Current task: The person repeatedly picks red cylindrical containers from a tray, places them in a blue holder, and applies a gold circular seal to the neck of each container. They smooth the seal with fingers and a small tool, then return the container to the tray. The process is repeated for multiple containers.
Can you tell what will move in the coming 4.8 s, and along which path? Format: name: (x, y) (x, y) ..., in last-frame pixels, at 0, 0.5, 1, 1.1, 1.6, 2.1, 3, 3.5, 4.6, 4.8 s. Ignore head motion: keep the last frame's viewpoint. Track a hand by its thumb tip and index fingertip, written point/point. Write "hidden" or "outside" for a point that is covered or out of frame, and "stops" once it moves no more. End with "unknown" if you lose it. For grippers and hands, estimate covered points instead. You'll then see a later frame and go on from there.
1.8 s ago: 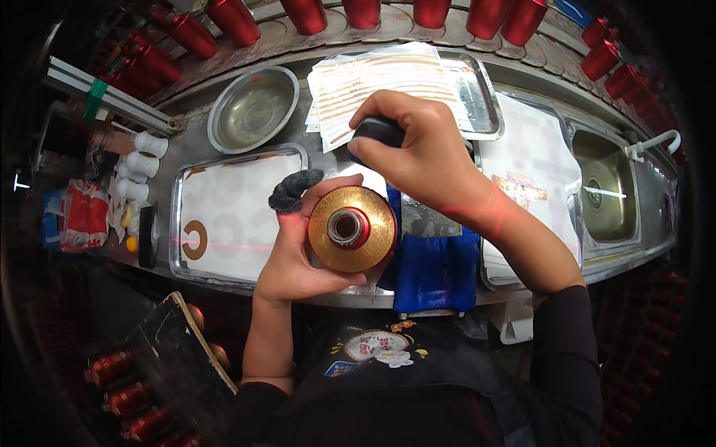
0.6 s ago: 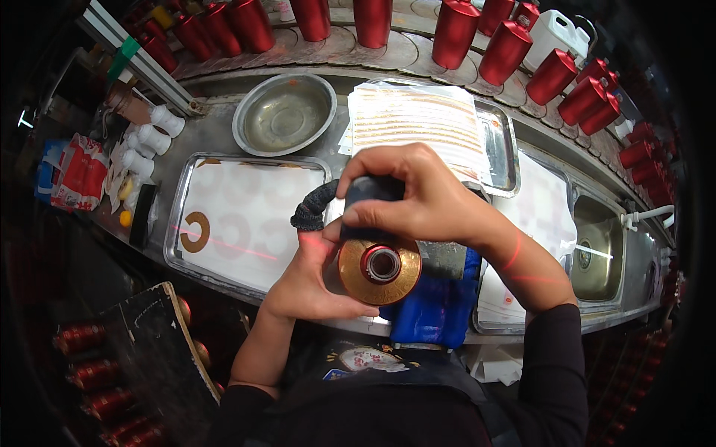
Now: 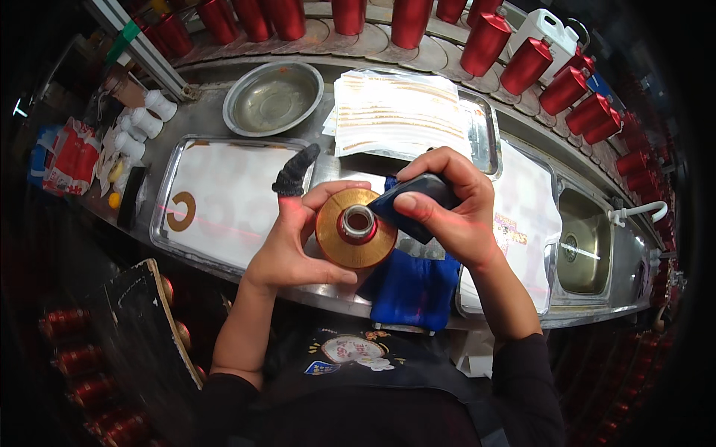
red bottle with gold shoulder: (355, 230) (345, 244) (350, 249) (351, 244) (354, 245) (361, 228) (364, 231) (367, 215) (437, 277) (438, 271)
dark blue scraper: (412, 203) (384, 240) (376, 250) (371, 261) (386, 248) (381, 243) (416, 176) (411, 164) (465, 318) (460, 313)
left hand: (358, 287)/(361, 184) (362, 274)/(361, 187) (386, 255)/(360, 201) (388, 248)/(358, 201) (392, 272)/(373, 188) (395, 244)/(358, 193) (360, 277)/(377, 184) (396, 260)/(357, 183) (458, 252)/(414, 208) (461, 246)/(409, 205)
right hand: (393, 200)/(404, 177) (396, 262)/(390, 258) (396, 260)/(385, 257) (389, 271)/(375, 273) (390, 258)/(397, 260) (389, 255)/(390, 249) (401, 170)/(408, 157) (399, 158)/(403, 146) (432, 339)/(463, 269) (423, 331)/(462, 262)

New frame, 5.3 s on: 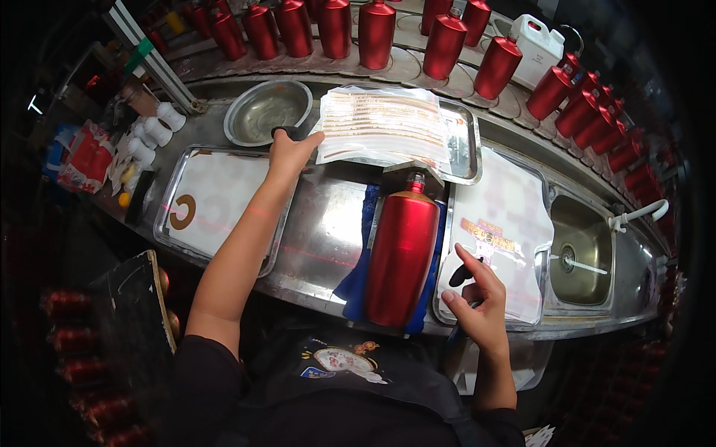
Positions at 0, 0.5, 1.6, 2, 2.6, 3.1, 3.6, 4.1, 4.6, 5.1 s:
dark blue scraper: (461, 324) (478, 278) (450, 354) (443, 362) (426, 355) stops
thin gold decal strip: hidden (322, 131) (395, 303) (398, 310) (393, 306) stops
left hand: (320, 137)/(292, 138) (310, 123)/(294, 121) (366, 299)/(358, 265) (374, 309)/(373, 282) (371, 299)/(365, 272) (383, 300)/(374, 245) (389, 299)/(369, 237) (374, 290)/(365, 237) (381, 295)/(368, 240) (379, 295)/(367, 241)
right hand: (443, 302)/(457, 249) (464, 240)/(471, 201) (436, 314)/(439, 315) (448, 318)/(437, 299) (412, 313)/(421, 312) (418, 307)/(424, 308) (420, 308)/(427, 312) stops

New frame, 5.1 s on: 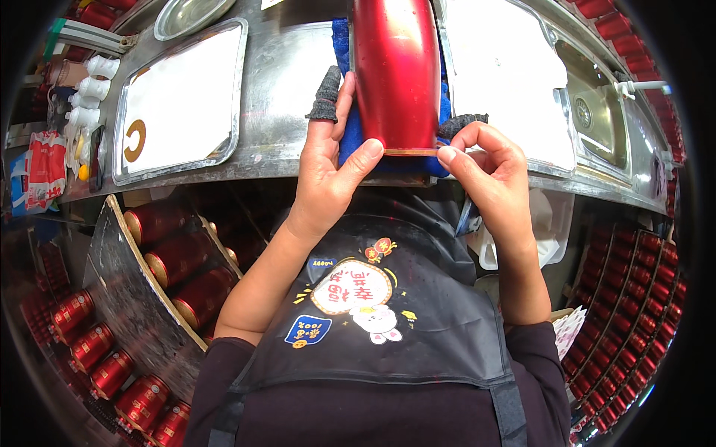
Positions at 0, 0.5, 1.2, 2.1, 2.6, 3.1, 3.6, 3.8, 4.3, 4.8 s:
dark blue scraper: (467, 217) (467, 218) (460, 210) (464, 212) (482, 216) (495, 205) (484, 222) (498, 222) (490, 213) (484, 210)
thin gold decal strip: (409, 151) (407, 151) (405, 147) (399, 149) (410, 150) (412, 148) (409, 149) (415, 152) (417, 151) (429, 149)
left hand: (380, 143)/(345, 77) (368, 144)/(338, 85) (370, 182)/(365, 160) (400, 158)/(382, 102) (375, 179)/(364, 146) (371, 178)/(363, 144) (369, 181)/(363, 157) (369, 181)/(366, 157) (369, 182)/(370, 163) (390, 179)/(400, 161)
right hand: (440, 150)/(452, 159) (440, 152)/(451, 161) (435, 147)/(448, 155) (433, 155)/(440, 155) (457, 159)/(456, 148) (490, 154)/(486, 132) (448, 170)/(461, 169) (463, 161)/(473, 165) (460, 152)/(466, 157) (451, 151)/(458, 155)

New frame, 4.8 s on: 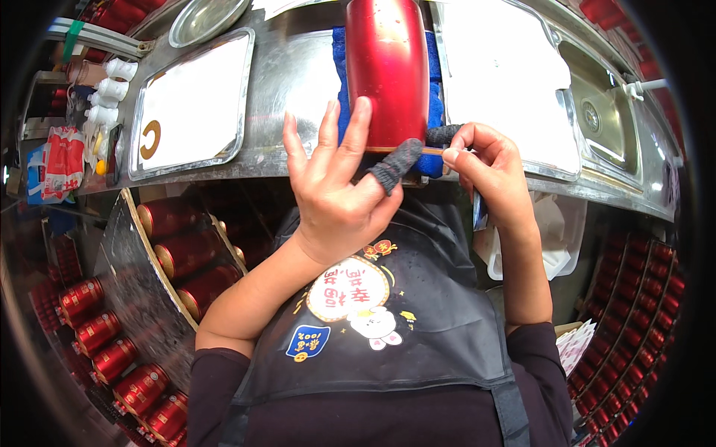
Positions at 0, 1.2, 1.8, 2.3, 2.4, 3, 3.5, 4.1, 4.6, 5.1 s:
dark blue scraper: (479, 210) (468, 210) (467, 215) (468, 210) (466, 210) (466, 214) (466, 213) (463, 216) (464, 212) (455, 216)
thin gold decal strip: (423, 150) (391, 150) (395, 153) (414, 152) (391, 152) (396, 154) (390, 152) (391, 154) (386, 153) (385, 155)
left hand: (386, 179)/(394, 162) (388, 172)/(402, 152) (372, 180)/(358, 146) (386, 171)/(398, 150) (394, 166)/(408, 141) (371, 180)/(357, 149) (396, 171)/(410, 149) (370, 184)/(358, 153) (385, 177)/(397, 154) (373, 175)/(355, 136)
right hand: (444, 151)/(453, 155) (434, 154)/(440, 158) (433, 157)/(438, 162) (433, 155)/(438, 160) (431, 154)/(436, 159) (433, 155)/(438, 163) (432, 154)/(435, 159) (431, 154)/(436, 162) (431, 155)/(435, 161) (423, 156)/(428, 161)

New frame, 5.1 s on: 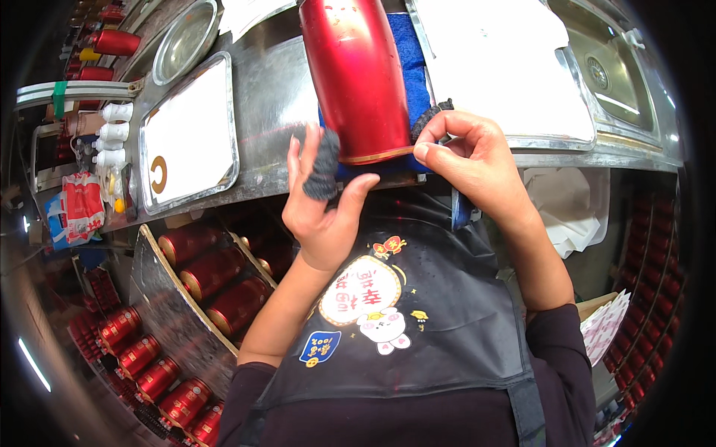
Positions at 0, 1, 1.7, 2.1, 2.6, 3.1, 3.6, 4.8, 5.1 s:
dark blue scraper: (461, 209) (428, 228) (405, 230) (396, 230) (399, 225) (402, 221) (405, 217) (434, 190) (439, 196)
thin gold decal strip: (378, 156) (376, 157) (371, 160) (396, 155) (387, 155) (391, 152) (387, 150) (394, 151) (378, 154)
left hand: (372, 178)/(344, 142) (369, 157)/(324, 99) (350, 155)/(324, 107) (357, 157)/(333, 108) (356, 192)/(342, 162) (358, 195)/(342, 158) (376, 189)/(361, 170) (396, 139)/(381, 65) (387, 161)/(330, 92)
right hand: (417, 151)/(425, 155) (413, 161)/(420, 145) (381, 157)/(417, 119) (382, 154)/(413, 117) (358, 162)/(409, 117) (374, 152)/(411, 113) (408, 144)/(412, 119) (422, 187)/(411, 168) (426, 193)/(415, 173)

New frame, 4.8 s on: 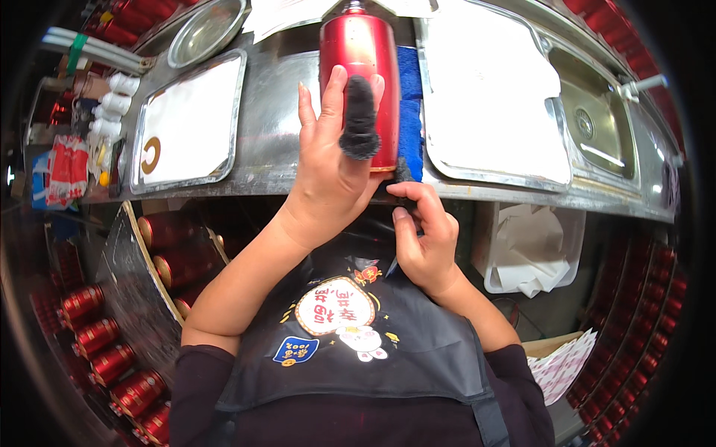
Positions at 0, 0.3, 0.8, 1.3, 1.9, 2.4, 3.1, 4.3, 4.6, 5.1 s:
red bottle with gold shoulder: (360, 92) (363, 95) (371, 91) (375, 90) (378, 95) (377, 105) (385, 96) (390, 100) (386, 93) (386, 93)
dark blue scraper: (412, 212) (416, 218) (419, 212) (419, 228) (528, 145) (562, 115) (567, 109) hidden hidden hidden
thin gold decal strip: (381, 170) (361, 171) (366, 172) (375, 170) (385, 180) (382, 189) (384, 182) (386, 183) (382, 178) (382, 178)
clear label decal with gold characters: hidden hidden hidden hidden (489, 84) (489, 84) (538, 71) (392, 103) (387, 99) (387, 99)
left hand: (384, 160)/(386, 90) (373, 180)/(333, 107) (381, 172)/(354, 95) (378, 168)/(359, 101) (383, 190)/(356, 103) (386, 205)/(349, 112) (397, 186)/(352, 89) (379, 146)/(343, 80) (368, 151)/(325, 67) (391, 159)/(373, 72)
right hand: (401, 208)/(394, 189) (404, 215)/(397, 194) (412, 212)/(404, 192) (415, 213)/(403, 195) (485, 145)/(506, 143) (550, 82)/(564, 74) (561, 50)/(563, 49) (422, 142)/(443, 84) (424, 141)/(445, 67) (405, 146)/(408, 63)

